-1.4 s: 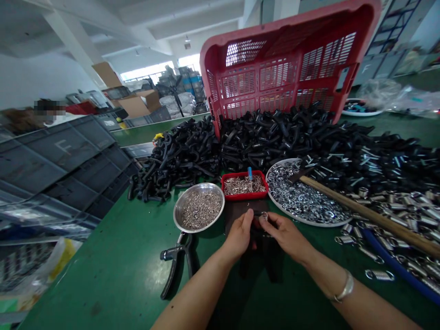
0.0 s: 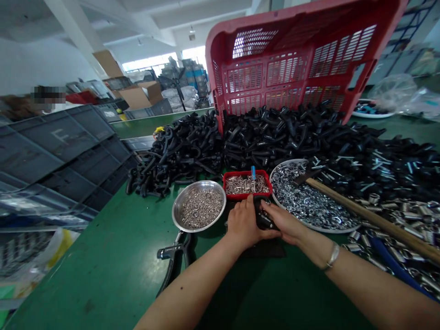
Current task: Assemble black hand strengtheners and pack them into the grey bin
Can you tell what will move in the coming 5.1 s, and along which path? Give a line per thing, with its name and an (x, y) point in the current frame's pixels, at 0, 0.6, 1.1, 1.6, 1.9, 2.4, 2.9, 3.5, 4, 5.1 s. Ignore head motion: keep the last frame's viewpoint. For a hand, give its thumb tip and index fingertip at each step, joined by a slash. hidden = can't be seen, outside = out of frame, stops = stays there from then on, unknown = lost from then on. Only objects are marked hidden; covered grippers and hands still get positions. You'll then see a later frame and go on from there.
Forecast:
wooden-handled hammer: (360, 210) (360, 210) (360, 210) (360, 210) (360, 210) (360, 210) (360, 210) (360, 210) (360, 210) (321, 235)
left hand: (278, 230)/(252, 196) (261, 216)/(254, 196) (250, 185)/(246, 184) (253, 201)/(249, 203) (249, 221)/(247, 216) (244, 213)/(250, 211) (254, 210)/(252, 210) (259, 216)/(253, 215) (268, 246)/(255, 205) (267, 247)/(254, 207)
right hand: (262, 202)/(256, 210) (258, 186)/(258, 187) (260, 183)/(262, 184) (277, 228)/(278, 232) (284, 231)/(273, 223) (271, 208)/(269, 211) (269, 210)/(268, 211) (275, 219)/(267, 210) (301, 214)/(294, 198) (322, 244)/(303, 219)

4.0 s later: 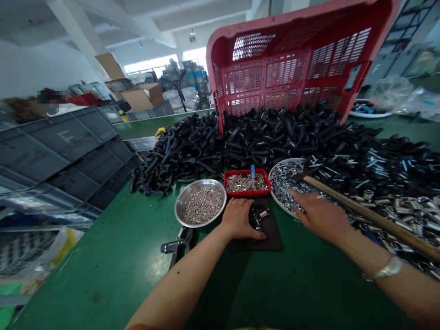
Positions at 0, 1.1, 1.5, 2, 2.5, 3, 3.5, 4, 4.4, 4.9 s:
wooden-handled hammer: (358, 208) (316, 228) (349, 209) (354, 203) stops
blue-handled tweezers: (253, 173) (253, 173) (253, 173) (253, 173) (253, 173) (252, 171) (267, 194) (270, 197) (259, 200) (273, 197)
left hand: (267, 239)/(254, 201) (266, 240)/(253, 203) (266, 241)/(253, 203) (261, 225)/(252, 209) (249, 200)/(242, 200) (246, 214)/(244, 200) stops
right hand: (298, 209)/(292, 195) (316, 236)/(299, 212) (336, 211)/(332, 193) (277, 214)/(267, 205) (264, 211)/(262, 213) (250, 173)/(252, 170) (263, 196)/(265, 194) (258, 202)/(266, 196) (254, 205)/(259, 200) (259, 202)/(267, 196)

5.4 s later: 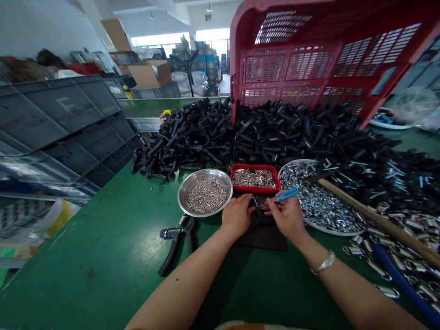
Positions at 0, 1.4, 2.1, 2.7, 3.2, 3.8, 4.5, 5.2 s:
blue-handled tweezers: (283, 197) (253, 170) stops
left hand: (253, 207)/(252, 195) (213, 194)/(212, 194) (248, 206)/(247, 205) (253, 212)/(251, 211) (256, 209)/(254, 210) (256, 207)/(256, 210) (250, 207)/(248, 204) (250, 207)/(251, 205)

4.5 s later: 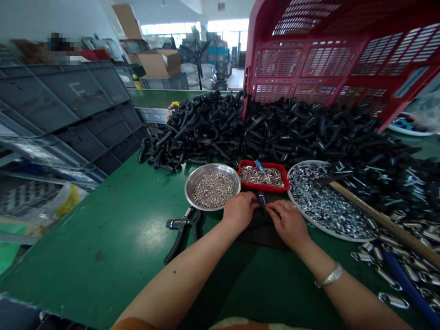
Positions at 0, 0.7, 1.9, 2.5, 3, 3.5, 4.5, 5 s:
black hand strengthener with spring: (261, 211) (261, 210) (260, 211) (265, 213) (267, 214) (268, 215) (270, 214) (272, 215)
wooden-handled hammer: (379, 219) (379, 219) (379, 219) (379, 219) (379, 219) (379, 219) (379, 219) (389, 224)
left hand: (257, 205)/(255, 201) (258, 205)/(258, 203) (252, 202)/(255, 203) (265, 204)/(266, 203) (264, 205)/(265, 205) (266, 206)/(266, 205) (265, 207)/(274, 199) (270, 219)/(272, 210)
right hand: (268, 209)/(267, 209) (266, 209)/(268, 210) (274, 219)/(265, 212) (276, 226)/(270, 212) (277, 227)/(271, 213) (278, 226)/(271, 213) (287, 228)/(279, 212) (394, 227)/(389, 225)

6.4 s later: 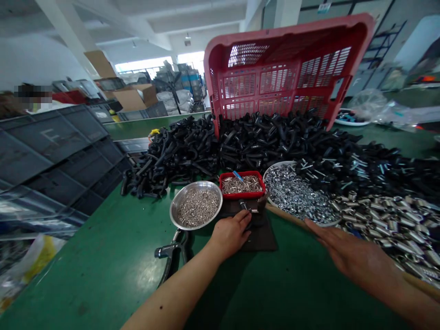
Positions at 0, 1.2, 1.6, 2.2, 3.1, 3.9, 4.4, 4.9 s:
black hand strengthener with spring: (250, 218) (247, 215) (175, 244) (147, 245) (142, 250) (138, 249) stops
black hand strengthener with spring: (173, 254) (173, 254) (173, 254) (152, 254) (148, 257) stops
wooden-handled hammer: hidden (313, 226) (323, 210) (335, 192) (351, 207) stops
black plastic handle piece: hidden hidden hidden hidden (269, 154) (260, 220) (249, 217) (250, 217)
left hand: (250, 230)/(252, 213) (247, 231)/(238, 207) (180, 258)/(164, 241) (151, 259)/(139, 236) (141, 261)/(129, 246) (259, 225)/(258, 219) (257, 220)/(252, 217) (259, 221)/(254, 218)

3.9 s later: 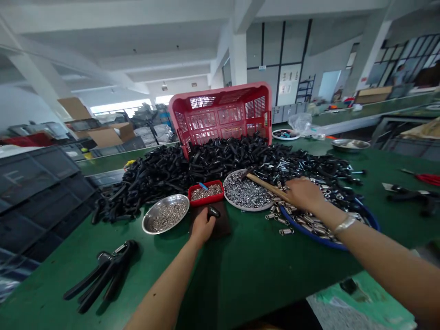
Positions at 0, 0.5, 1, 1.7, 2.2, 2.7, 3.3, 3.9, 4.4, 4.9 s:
black plastic handle piece: (213, 213) (207, 214) (207, 214) (218, 202) (232, 189) (218, 210) (215, 212) (214, 213) (208, 213) (206, 214)
small metal spring: hidden hidden hidden (238, 210) (241, 202) (229, 198) (223, 196) (208, 194) (216, 195) (207, 199)
left hand: (212, 216)/(213, 213) (213, 214)/(211, 214) (214, 214)/(212, 215) (223, 202)/(222, 202) (232, 190)/(231, 190) (224, 198)/(224, 201) (221, 200)/(220, 206) (218, 203)/(218, 208) (207, 201)/(218, 202) (205, 202)/(209, 204)
right hand: (285, 193)/(284, 191) (287, 191)/(286, 190) (285, 191)/(285, 189) (236, 211)/(239, 209) (242, 203)/(241, 201) (228, 200)/(228, 196) (223, 196)/(224, 192) (210, 195)/(206, 193) (217, 194)/(217, 193) (239, 182)/(237, 183)

